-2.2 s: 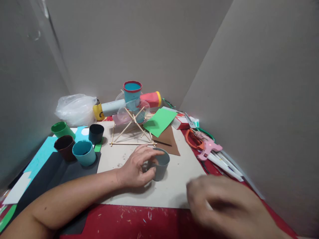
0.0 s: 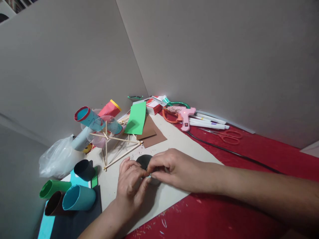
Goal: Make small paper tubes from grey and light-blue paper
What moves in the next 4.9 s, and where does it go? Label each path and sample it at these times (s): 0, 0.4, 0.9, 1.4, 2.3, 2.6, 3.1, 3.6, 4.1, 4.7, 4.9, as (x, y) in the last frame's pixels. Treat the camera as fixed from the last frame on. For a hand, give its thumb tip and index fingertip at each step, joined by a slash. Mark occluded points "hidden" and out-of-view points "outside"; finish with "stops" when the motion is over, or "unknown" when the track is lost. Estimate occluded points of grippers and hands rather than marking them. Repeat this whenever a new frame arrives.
left hand: (147, 177)/(149, 178) (148, 175)/(150, 174) (148, 177)/(150, 178) (149, 177)/(149, 181) (148, 178)/(149, 180) (144, 177)/(143, 172) (146, 178)/(146, 178) (145, 177)/(149, 177) (146, 178)/(149, 180) (148, 179)/(151, 178) (146, 177)/(144, 170)
right hand: (155, 174)/(150, 178) (154, 175)/(150, 176) (155, 175)/(157, 180) (153, 177)/(155, 179) (153, 176)/(157, 184) (156, 172)/(157, 179) (154, 175)/(157, 180) (155, 174)/(159, 177) (154, 176)/(158, 182) stops

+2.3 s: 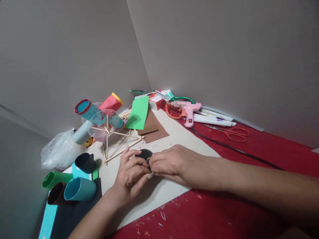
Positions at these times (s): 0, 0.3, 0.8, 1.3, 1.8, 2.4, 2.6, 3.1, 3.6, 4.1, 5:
left hand: (149, 173)/(150, 175) (145, 171)/(144, 167) (147, 172)/(147, 172) (146, 171)/(150, 171) (147, 172)/(150, 175) (148, 174)/(151, 172) (147, 172)/(145, 165) (147, 173)/(148, 172) (149, 175)/(151, 178) (145, 173)/(143, 170) (146, 172)/(147, 172)
right hand: (154, 171)/(158, 179) (157, 167)/(158, 174) (155, 170)/(158, 175) (156, 169)/(160, 172) (155, 171)/(158, 176) (153, 171)/(156, 177) (155, 168)/(158, 176) (156, 168)/(159, 174) (154, 172)/(154, 177) (156, 168)/(159, 176) (155, 170)/(155, 174)

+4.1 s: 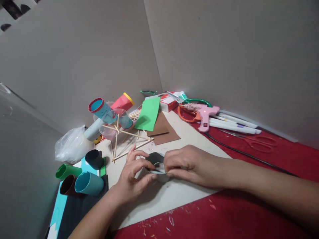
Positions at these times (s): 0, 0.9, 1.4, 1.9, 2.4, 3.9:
left hand: (155, 175)/(153, 171) (156, 174)/(158, 173) (156, 174)/(155, 171) (156, 174)/(160, 172) (158, 178)/(157, 164) (159, 178)/(164, 178)
right hand: (167, 171)/(170, 179) (166, 172)/(165, 177) (166, 172)/(166, 177) (166, 172)/(167, 176) (165, 175)/(157, 174) (172, 178)/(171, 181)

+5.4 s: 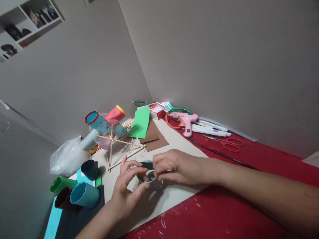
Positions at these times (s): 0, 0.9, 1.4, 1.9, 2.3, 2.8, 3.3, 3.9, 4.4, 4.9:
grey-blue paper tube: (148, 175) (155, 199) (153, 201) (151, 198) (151, 201) (152, 195) (152, 195) (150, 193) (152, 192) (153, 189)
left hand: (149, 183)/(148, 173) (149, 198)/(146, 199) (149, 199)/(146, 202) (147, 200)/(146, 203) (147, 201)/(148, 202) (150, 200)/(153, 199) (151, 198)/(154, 198) (152, 199)/(154, 198) (152, 200)/(156, 204) (151, 202)/(155, 205)
right hand: (158, 177)/(159, 185) (160, 198)/(161, 204) (158, 198)/(161, 205) (156, 197)/(159, 202) (156, 201)/(160, 205) (156, 194)/(160, 198) (157, 194)/(159, 200) (156, 194)/(160, 201) (158, 196)/(161, 201) (160, 185)/(157, 187)

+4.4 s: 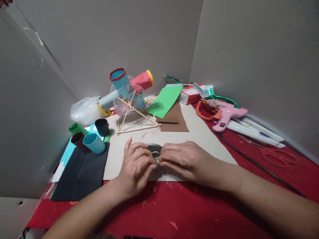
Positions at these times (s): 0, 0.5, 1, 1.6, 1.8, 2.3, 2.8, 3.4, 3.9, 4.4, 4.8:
grey-blue paper tube: (156, 158) (156, 156) (155, 155) (156, 154) (154, 154) (156, 153) stops
left hand: (153, 163)/(155, 167) (151, 164)/(154, 168) (152, 162)/(155, 154) (151, 161)/(153, 151) (148, 159)/(150, 157) (152, 159)/(154, 157) (155, 161)/(154, 162) (155, 160)/(157, 158) (156, 163)/(154, 158) (149, 160)/(158, 160) (157, 162)/(158, 159)
right hand: (161, 162)/(162, 167) (169, 154)/(164, 154) (165, 157)/(165, 164) (161, 161)/(159, 166) (162, 157)/(159, 163) (166, 157)/(165, 167) (163, 157)/(164, 169) (162, 157)/(162, 164) (165, 156)/(164, 162) (163, 158)/(165, 165) (162, 157)/(163, 164)

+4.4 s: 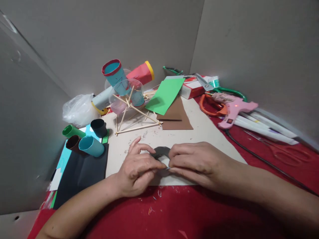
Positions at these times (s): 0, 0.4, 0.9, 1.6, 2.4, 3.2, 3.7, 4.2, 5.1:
grey-blue paper tube: (163, 161) (163, 160) (163, 160) (162, 159) (164, 160) (162, 160) (164, 159) (163, 160) (170, 163)
left hand: (154, 169)/(165, 170) (163, 170)/(165, 167) (163, 170)/(165, 174) (160, 168)/(158, 161) (157, 168)/(160, 170) (160, 170)/(161, 174) (160, 170)/(159, 166) (156, 168)/(160, 170) (160, 175)/(172, 175)
right hand: (171, 167)/(173, 174) (170, 166)/(170, 172) (171, 170)/(168, 175) (171, 167)/(170, 173) (173, 165)/(177, 172) (170, 171)/(167, 177) (172, 168)/(171, 176) (169, 166)/(170, 175) (173, 148)/(173, 157)

